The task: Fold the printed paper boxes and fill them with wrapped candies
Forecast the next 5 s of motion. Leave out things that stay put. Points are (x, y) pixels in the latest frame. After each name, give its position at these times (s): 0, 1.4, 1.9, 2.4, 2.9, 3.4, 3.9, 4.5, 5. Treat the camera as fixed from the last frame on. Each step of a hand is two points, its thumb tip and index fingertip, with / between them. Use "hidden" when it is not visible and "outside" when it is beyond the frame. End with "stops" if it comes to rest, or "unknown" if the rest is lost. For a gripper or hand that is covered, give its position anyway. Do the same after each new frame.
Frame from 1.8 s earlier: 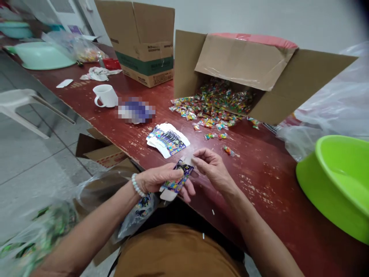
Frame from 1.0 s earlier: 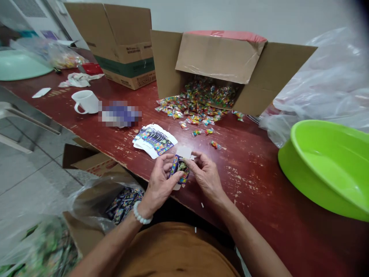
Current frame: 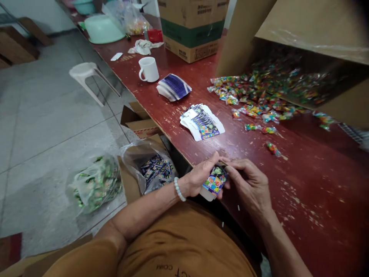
purple printed paper box: (214, 179) (229, 157) (222, 150) (228, 160) (229, 170) (230, 170) (226, 170) (223, 169) (187, 157)
colorful wrapped candy: (273, 149) (273, 149) (253, 154) (243, 162) hidden hidden hidden hidden hidden
left hand: (219, 152)/(230, 160) (241, 149)/(234, 142) (226, 141)/(216, 134) (231, 157)/(219, 147) (243, 173)/(234, 163) (242, 156)/(242, 163) (234, 149)/(236, 157) (227, 145)/(238, 153) (189, 146)/(194, 146)
right hand: (227, 169)/(227, 169) (254, 146)/(250, 139) (261, 149)/(256, 152) (249, 155)/(244, 160) (241, 159)/(237, 159) (240, 161)/(240, 155) (240, 157)/(235, 156) (232, 158)/(231, 160) unknown

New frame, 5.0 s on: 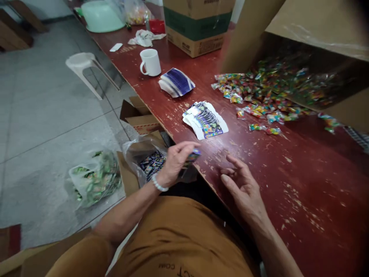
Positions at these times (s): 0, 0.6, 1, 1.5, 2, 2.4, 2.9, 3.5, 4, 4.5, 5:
purple printed paper box: (211, 128) (211, 128) (214, 125) (229, 164) (234, 166) (236, 167) (232, 165) (237, 170) (239, 175) (239, 178) (233, 178)
left hand: (194, 146)/(198, 145) (212, 133)/(207, 113) (212, 134)/(206, 112) (231, 164)/(243, 177) (246, 166)/(249, 187) (251, 179)/(242, 190) (251, 173)/(241, 183) (255, 188)/(243, 192) (250, 186)/(250, 194) (255, 191)/(249, 197) (250, 188)/(241, 199)

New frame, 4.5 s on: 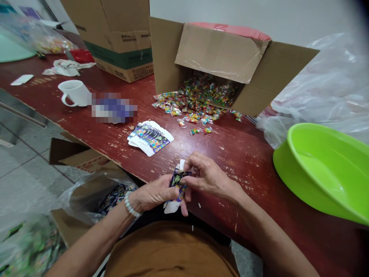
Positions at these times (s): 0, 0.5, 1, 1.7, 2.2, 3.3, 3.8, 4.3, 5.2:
purple printed paper box: (179, 185) (176, 187) (175, 198) (182, 176) (180, 183) (174, 175) (179, 175) (167, 172) (168, 177)
left hand: (182, 194)/(191, 198) (182, 192)/(186, 202) (183, 191)/(186, 205) (183, 173)/(174, 159) (181, 172)/(179, 169) (175, 157)/(186, 168) (181, 164)/(183, 160) (169, 171)/(166, 164) (168, 160)/(176, 164)
right hand: (185, 178)/(187, 175) (184, 177)/(186, 180) (186, 183)/(190, 183) (187, 167)/(187, 164) (185, 166)/(188, 169) (179, 159)/(183, 163) (189, 146)/(186, 149) (203, 133)/(206, 134) (180, 159)/(179, 153)

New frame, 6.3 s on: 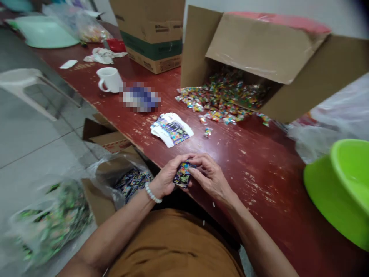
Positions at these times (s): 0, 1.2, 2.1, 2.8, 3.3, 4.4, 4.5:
purple printed paper box: (179, 135) (175, 131) (191, 168) (192, 158) (191, 168) (187, 159) (190, 160)
left hand: (190, 156)/(198, 155) (174, 139)/(169, 130) (194, 175)/(199, 178) (191, 160)/(184, 143) (192, 158)/(188, 153) (188, 144)/(193, 145) (193, 148)/(194, 146)
right hand: (191, 169)/(187, 165) (182, 135)/(189, 132) (200, 148)/(198, 143) (196, 153)/(200, 145) (196, 155)/(196, 153) (191, 150)/(187, 152) (196, 142)/(192, 145)

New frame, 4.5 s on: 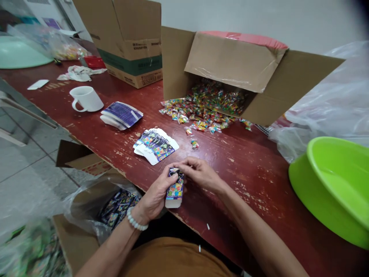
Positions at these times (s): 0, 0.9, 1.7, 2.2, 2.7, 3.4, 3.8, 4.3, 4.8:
purple printed paper box: (175, 188) (168, 185) (173, 195) (171, 202) (172, 203) (138, 203) hidden hidden hidden
purple printed paper box: hidden hidden hidden hidden hidden (163, 152) (163, 152) (161, 151) (163, 189)
colorful wrapped candy: (194, 144) (182, 175) hidden hidden hidden hidden hidden hidden hidden
left hand: (179, 171)/(181, 165) (173, 192)/(173, 184) (176, 205)/(180, 195) (177, 180)/(182, 181) (168, 173)/(188, 176) (135, 186)/(148, 180) (139, 165)/(134, 153) (163, 158)/(151, 142) (167, 196)/(183, 193)
right hand: (182, 162)/(179, 165) (188, 177)/(181, 177) (184, 190)/(176, 191) (178, 187)/(179, 175) (177, 187)/(176, 188) (174, 198)/(174, 181) (180, 156)/(182, 152) (171, 147)/(177, 145) (171, 161)/(170, 162)

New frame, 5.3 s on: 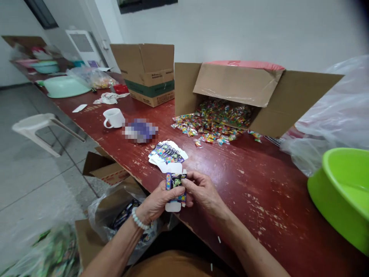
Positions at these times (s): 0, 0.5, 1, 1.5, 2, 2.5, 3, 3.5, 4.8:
purple printed paper box: (176, 187) (186, 192) (182, 193) (179, 195) (181, 191) (175, 181) (172, 192) (184, 197) (181, 201)
colorful wrapped candy: (198, 143) (198, 143) (198, 143) (198, 143) (198, 143) (198, 150) (199, 158) (190, 182) hidden
left hand: (186, 187)/(186, 190) (184, 184)/(181, 175) (184, 181)/(183, 174) (176, 172)/(187, 172) (186, 172)/(192, 170) (180, 168)/(177, 165) (172, 187)/(172, 187) (188, 204)/(187, 190) (178, 175)/(194, 177)
right hand: (181, 178)/(179, 182) (190, 177)/(188, 175) (189, 179)/(189, 181) (182, 180)/(183, 181) (185, 178)/(185, 180) (191, 152)/(189, 146) (199, 151)/(199, 152) (186, 174)/(189, 170) (184, 187)/(185, 189)

